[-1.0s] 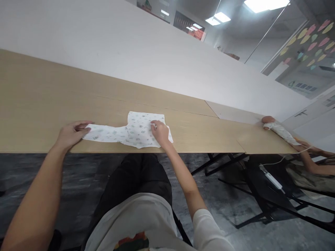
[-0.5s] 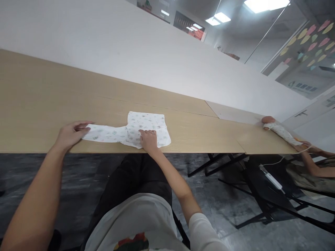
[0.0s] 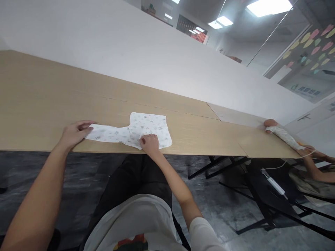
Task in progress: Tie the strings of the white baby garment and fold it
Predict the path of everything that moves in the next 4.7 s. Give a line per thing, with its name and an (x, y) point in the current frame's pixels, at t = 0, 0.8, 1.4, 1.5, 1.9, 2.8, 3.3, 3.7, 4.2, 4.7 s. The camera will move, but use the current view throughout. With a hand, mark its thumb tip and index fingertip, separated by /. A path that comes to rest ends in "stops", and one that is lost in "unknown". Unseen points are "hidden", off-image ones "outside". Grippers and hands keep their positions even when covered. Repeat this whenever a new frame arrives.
left hand: (93, 128)/(94, 123) (83, 121)/(88, 119) (88, 123)/(92, 122) unknown
right hand: (142, 139)/(141, 142) (89, 133)/(89, 129) (159, 135)/(157, 135) (159, 137)/(157, 137) (160, 138)/(157, 138) (171, 138)/(167, 136) (170, 141)/(165, 141) (170, 127)/(166, 126) (167, 125)/(168, 123) (166, 127)/(167, 121)

